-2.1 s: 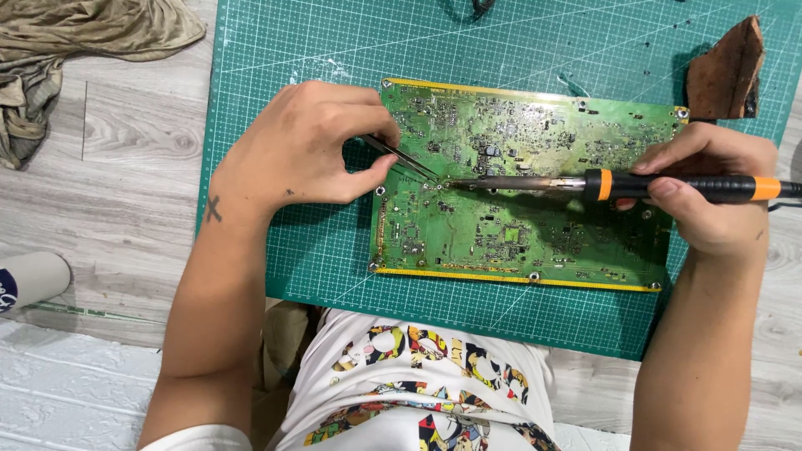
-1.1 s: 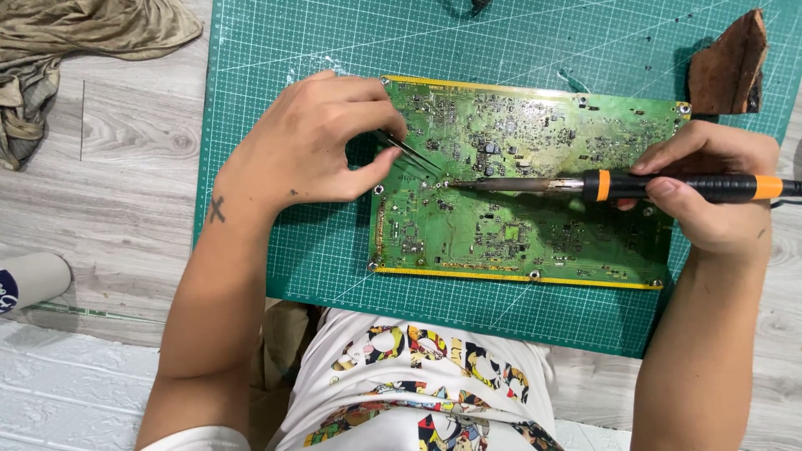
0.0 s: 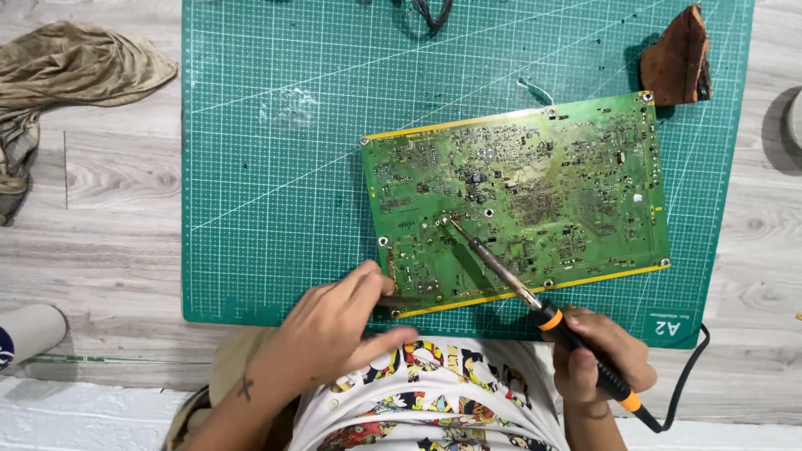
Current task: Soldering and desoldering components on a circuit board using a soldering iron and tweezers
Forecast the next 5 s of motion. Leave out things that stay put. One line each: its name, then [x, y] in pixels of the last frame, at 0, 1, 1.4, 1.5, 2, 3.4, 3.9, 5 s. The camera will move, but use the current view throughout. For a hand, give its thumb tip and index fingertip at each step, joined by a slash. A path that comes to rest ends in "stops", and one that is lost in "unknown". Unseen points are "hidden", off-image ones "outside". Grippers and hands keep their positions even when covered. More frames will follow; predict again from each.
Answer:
black and orange soldering iron: [556, 327] [538, 330] [540, 325] [539, 326] [533, 329] [535, 326] [537, 325] [541, 326]
metal tweezers: [388, 301] [364, 239] [362, 236] stops
left hand: [410, 330]/[386, 289] [353, 248]/[357, 253] [351, 243]/[355, 249] stops
right hand: [584, 349]/[576, 321] [557, 345]/[552, 324] [557, 338]/[553, 321] [555, 341]/[552, 321] [541, 346]/[542, 324] [544, 345]/[543, 324] [546, 344]/[544, 321] [555, 345]/[551, 322]

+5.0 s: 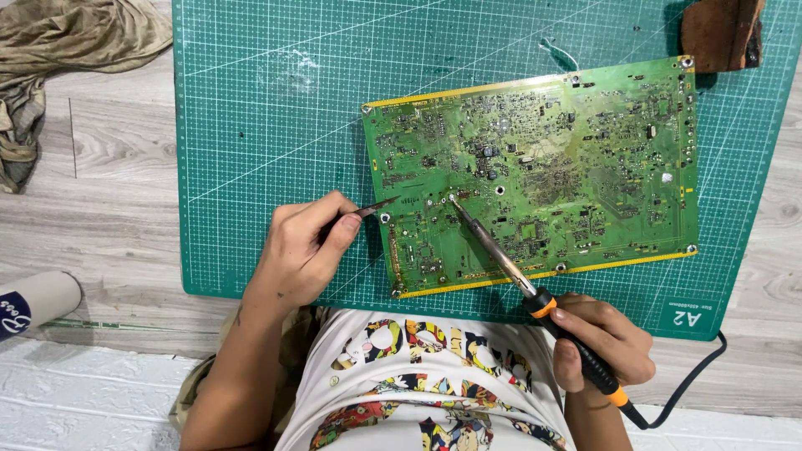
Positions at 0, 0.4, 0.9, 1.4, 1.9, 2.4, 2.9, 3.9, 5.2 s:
metal tweezers: [365, 212] [365, 212] [364, 212] [365, 212] [365, 213] [366, 213] [393, 200] [407, 199] [422, 197]
left hand: [355, 220]/[356, 229] [355, 220]/[356, 229] [354, 221]/[355, 230] [355, 221]/[356, 230] [355, 222]/[358, 229] [356, 222]/[357, 228] [380, 198]/[371, 187] [394, 198]/[388, 189] [402, 191]/[392, 194]

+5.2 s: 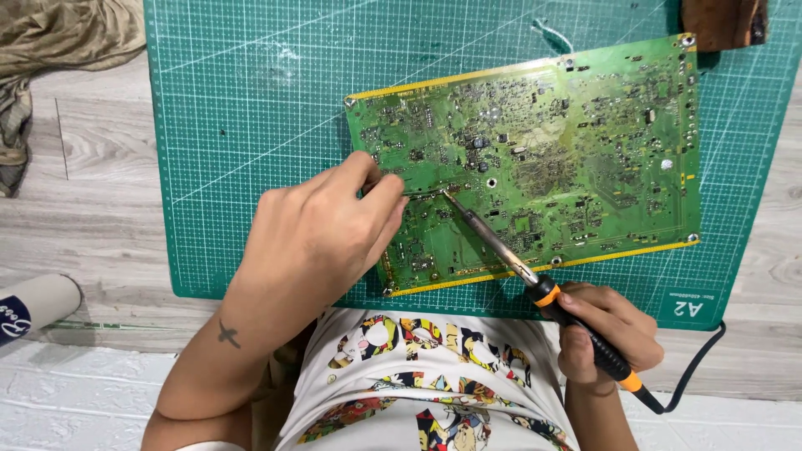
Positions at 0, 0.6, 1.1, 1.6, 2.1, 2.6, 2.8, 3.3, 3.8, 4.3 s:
black and orange soldering iron: [555, 303] [548, 296] [538, 291] [527, 246] [631, 300] [662, 299] [679, 296] [695, 212] [689, 99] [674, 234]
metal tweezers: [411, 195] [417, 195] [415, 196] [411, 192] [385, 117] [358, 112] [361, 125] [331, 254] [392, 264] [402, 239]
large green circuit board with yellow edges: [526, 168] [526, 168] [526, 168] [526, 168] [572, 207] [568, 214] [571, 206] [520, 205] [513, 181] [514, 142]
left hand: [390, 189]/[379, 193] [396, 191]/[376, 196] [390, 191]/[375, 189] [383, 190]/[367, 184] [371, 139]/[352, 134] [350, 130]/[346, 101] [350, 139]/[347, 123] [313, 268]/[325, 272] [382, 275]/[376, 280] [389, 249]/[379, 229]
right hand: [572, 324]/[565, 297] [561, 318]/[554, 292] [553, 310]/[548, 285] [538, 258]/[533, 244] [655, 327]/[648, 295] [696, 336]/[682, 293] [718, 330]/[700, 285] [746, 237]/[716, 199] [751, 112]/[711, 78] [731, 241]/[701, 221]

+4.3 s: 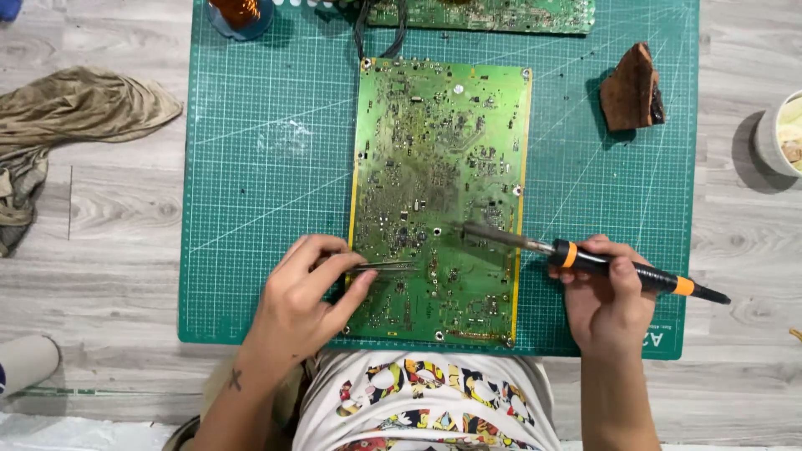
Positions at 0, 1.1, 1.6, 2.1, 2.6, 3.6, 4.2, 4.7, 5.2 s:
black and orange soldering iron: [580, 258] [601, 292] [598, 289] [596, 289] [619, 285] [689, 245] [674, 176] [674, 172] [676, 169]
metal tweezers: [378, 267] [400, 279] [407, 273] [407, 276] [413, 275] [435, 231] [471, 173] [463, 166] [465, 166]
left hand: [369, 275]/[361, 260] [389, 283]/[387, 276] [394, 277]/[394, 271] [396, 278]/[393, 274] [396, 284]/[399, 281] [422, 231]/[413, 225] [455, 164]/[455, 161] [444, 161]/[449, 154] [447, 161]/[452, 156]
right hand: [617, 261]/[596, 248] [612, 277]/[604, 282] [612, 272]/[602, 277] [611, 273]/[601, 276] [639, 268]/[624, 276] [715, 235]/[699, 225] [709, 159]/[688, 164] [706, 155]/[708, 146] [713, 150]/[706, 150]

